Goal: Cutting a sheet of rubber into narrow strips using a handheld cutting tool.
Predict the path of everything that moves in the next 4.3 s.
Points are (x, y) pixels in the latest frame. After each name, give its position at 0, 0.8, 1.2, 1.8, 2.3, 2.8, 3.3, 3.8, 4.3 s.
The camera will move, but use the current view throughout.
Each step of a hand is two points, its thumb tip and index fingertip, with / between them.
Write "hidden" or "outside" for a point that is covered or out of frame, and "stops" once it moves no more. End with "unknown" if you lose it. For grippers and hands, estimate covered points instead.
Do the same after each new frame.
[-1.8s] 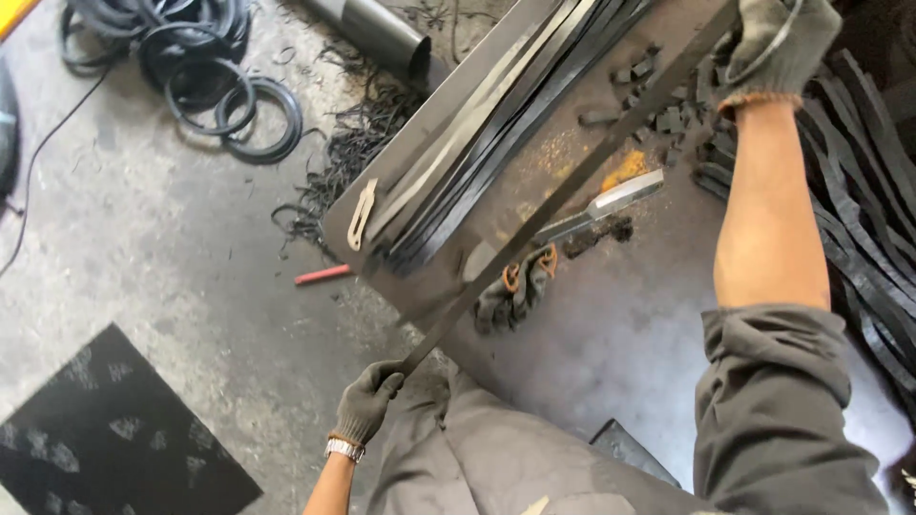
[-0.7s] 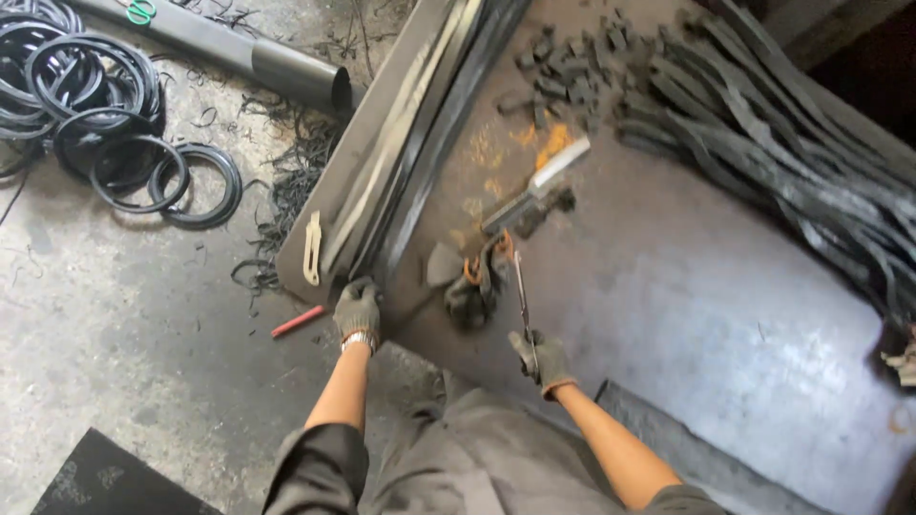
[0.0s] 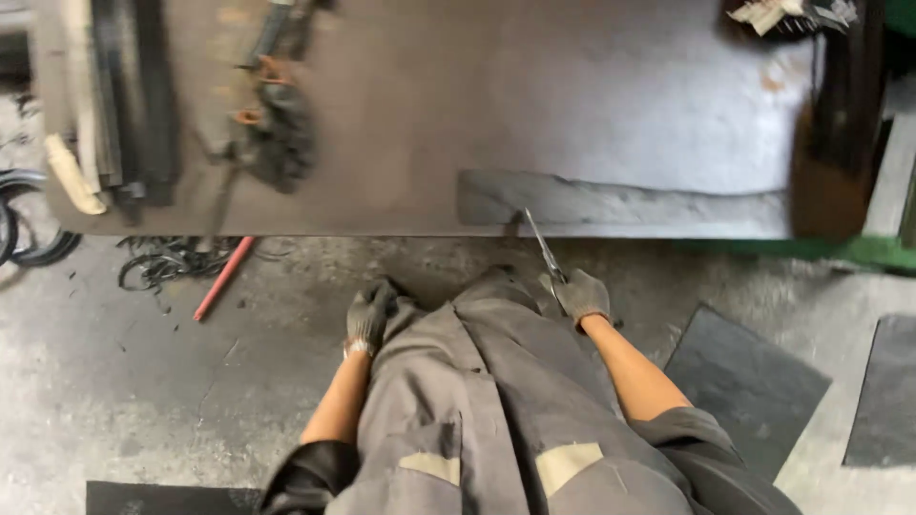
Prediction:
metal scissors: (548, 255) (682, 332) (724, 300) (723, 226) (699, 159) (673, 160) (625, 179) (598, 182) (596, 181)
wide dark rubber sheet piece: (623, 203) (655, 240) (600, 210) (487, 239) (491, 231) (507, 205) (513, 204) (510, 198) (512, 196)
left hand: (385, 280)/(388, 284) (619, 260)/(622, 218) (562, 234)/(565, 194) (632, 221)/(624, 191) (596, 197)/(581, 215) (569, 188)/(560, 215) (566, 199)/(564, 207) (558, 194)/(562, 197) (556, 198)/(550, 206)
right hand: (544, 278)/(570, 286) (689, 357)/(692, 367) (738, 325)/(749, 332) (767, 234)/(767, 225) (727, 155)/(746, 137) (704, 152)/(718, 139) (643, 181)/(663, 169) (613, 189)/(644, 179) (611, 188)/(641, 177)

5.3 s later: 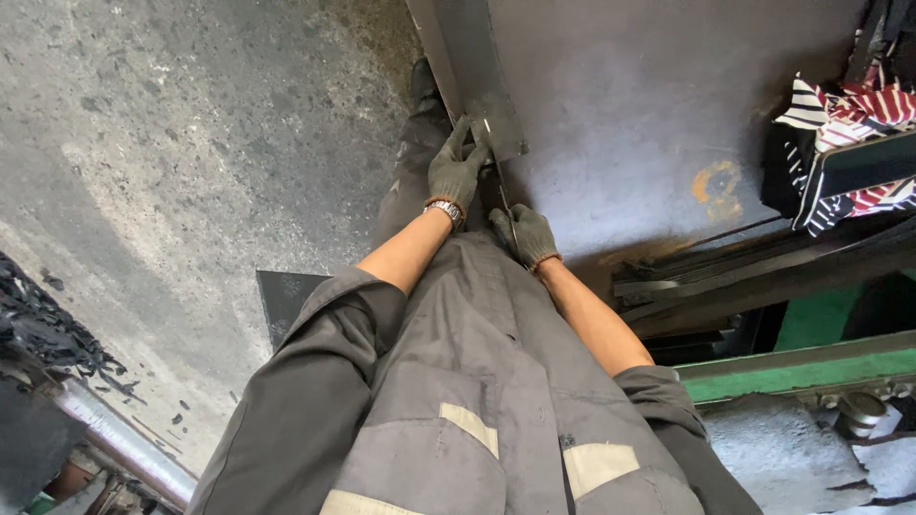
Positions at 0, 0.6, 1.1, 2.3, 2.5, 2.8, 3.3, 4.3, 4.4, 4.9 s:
metal scissors: (501, 183) (502, 180) (502, 149) (494, 160) (494, 158) (494, 152) (490, 141) (496, 159) (498, 164) (499, 137)
wide dark rubber sheet piece: (474, 64) (475, 60) (486, 64) (471, 64) (469, 62) (469, 57) (461, 43) (484, 58) (486, 57) (487, 50)
left hand: (488, 139)/(464, 121) (487, 141)/(467, 117) (493, 153)/(475, 122) (473, 107)/(450, 87) (471, 108)/(449, 88) (474, 120)/(453, 89) (478, 141)/(459, 108) (484, 114)/(459, 83) (486, 118)/(461, 82) (489, 142)/(468, 101)
right hand: (493, 212)/(510, 224) (495, 209)/(513, 221) (488, 177)/(507, 196) (488, 191)/(503, 200) (488, 192)/(503, 201) (488, 187)/(501, 198) (490, 182)/(502, 182) (491, 198)/(502, 204) (490, 201)/(502, 201) (486, 173)/(503, 182)

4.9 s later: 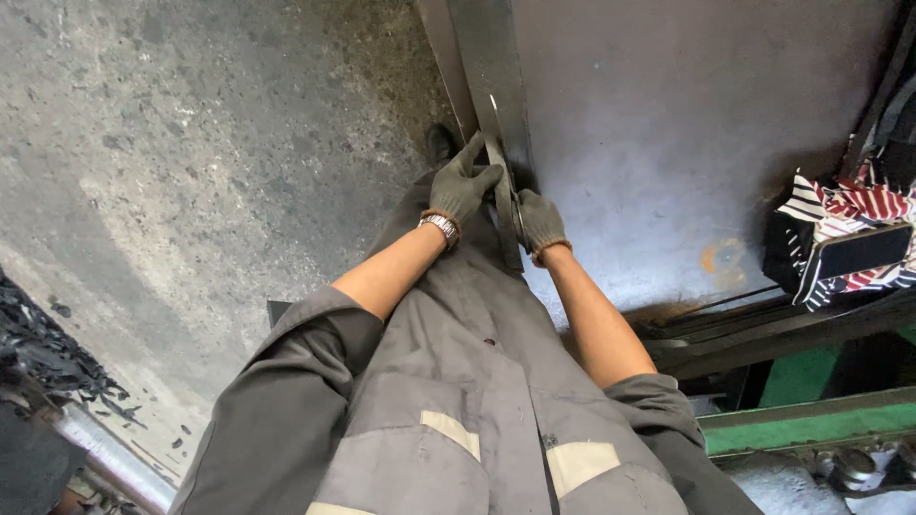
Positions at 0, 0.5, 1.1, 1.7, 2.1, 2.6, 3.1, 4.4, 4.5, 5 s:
left hand: (499, 169)/(477, 133) (480, 133)/(458, 99) (486, 128)/(461, 103) (505, 157)/(486, 123) (492, 134)/(473, 102) (492, 132)/(474, 105) (492, 132)/(473, 106) (487, 114)/(466, 82) (488, 112)/(467, 82) (496, 107)/(475, 85)

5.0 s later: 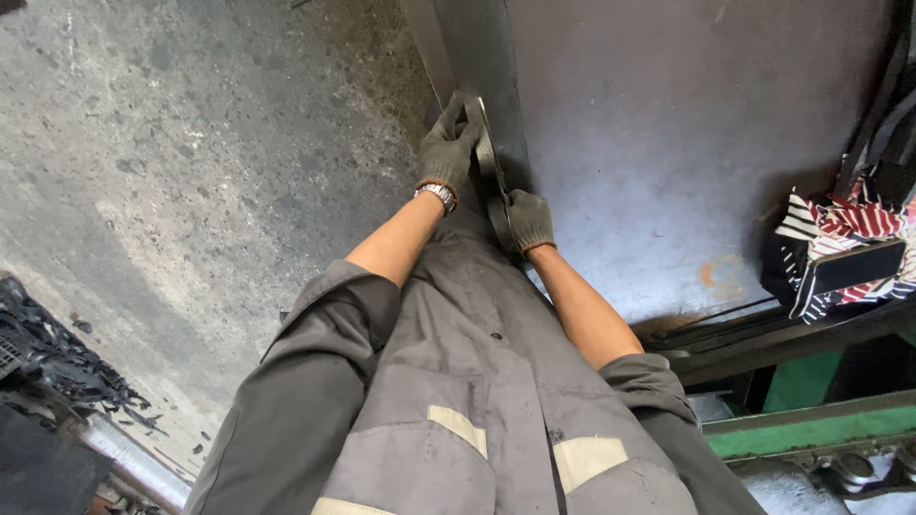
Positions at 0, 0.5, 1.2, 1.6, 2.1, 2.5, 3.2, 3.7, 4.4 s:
metal scissors: (497, 162) (502, 150) (488, 158) (487, 160) (487, 145) (487, 136) (488, 140) (489, 142) (494, 129)
wide dark rubber sheet piece: (490, 93) (494, 93) (474, 100) (475, 104) (481, 101) (485, 94) (490, 100) (492, 104) (504, 108)
left hand: (480, 119)/(459, 99) (491, 158)/(472, 122) (460, 119)/(438, 92) (463, 115)/(438, 93) (470, 131)/(447, 103) (474, 136)/(452, 102) (465, 95)/(443, 71) (468, 93)/(449, 80) (476, 117)/(454, 88)
right hand: (494, 196)/(507, 204) (496, 192)/(509, 198) (492, 194)/(500, 198) (487, 195)/(498, 204) (490, 188)/(499, 189) (487, 187)/(498, 179) (483, 181)/(496, 182) (491, 173)/(500, 183) (490, 163)/(501, 169)

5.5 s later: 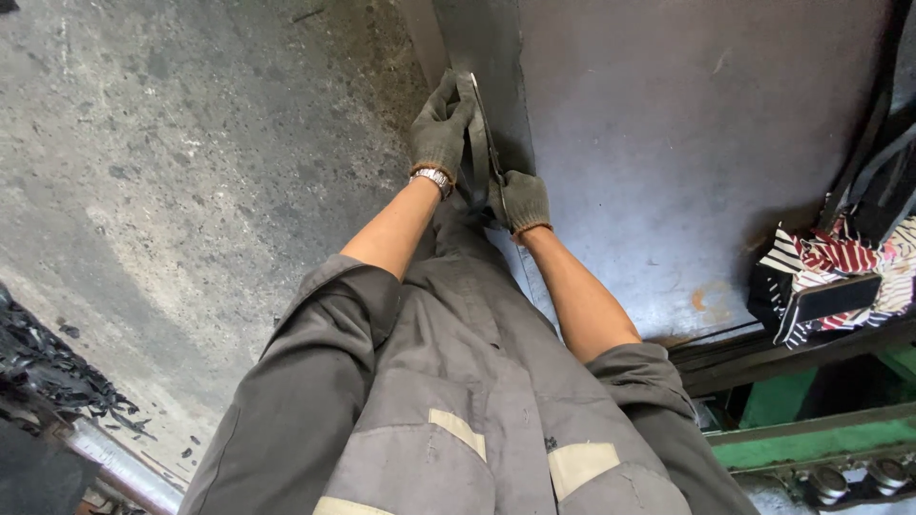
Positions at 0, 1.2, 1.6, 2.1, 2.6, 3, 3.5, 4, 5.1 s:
metal scissors: (491, 145) (502, 182) (503, 183) (507, 188) (493, 156) (493, 159) (495, 157) (488, 130) (487, 133)
wide dark rubber sheet piece: (505, 122) (511, 150) (516, 154) (518, 156) (516, 148) (514, 149) (521, 149) (516, 135) (516, 134)
left hand: (471, 92)/(451, 79) (477, 145)/(453, 109) (480, 147)/(455, 112) (482, 147)/(461, 117) (484, 147)/(461, 117) (470, 119)/(447, 92) (474, 105)/(449, 91) (476, 118)/(453, 92) (459, 75)/(432, 57)
right hand: (487, 175)/(503, 186) (503, 211)/(515, 218) (502, 213)/(515, 220) (500, 213)/(520, 222) (491, 188)/(510, 193) (491, 191)/(509, 198) (496, 192)/(510, 197) (479, 168)/(505, 172) (485, 167)/(502, 173)

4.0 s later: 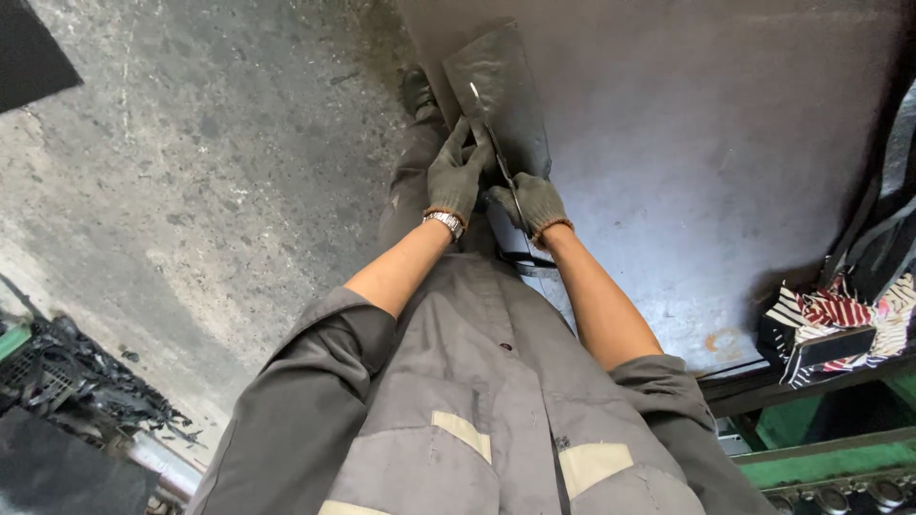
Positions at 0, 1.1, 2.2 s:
metal scissors: (498, 154) (497, 157) (491, 127)
wide dark rubber sheet piece: (524, 160) (523, 159) (523, 137)
left hand: (485, 144)/(464, 119) (470, 103)/(446, 86) (479, 115)/(459, 87)
right hand: (488, 190)/(513, 195) (494, 189)/(511, 196) (484, 158)/(506, 168)

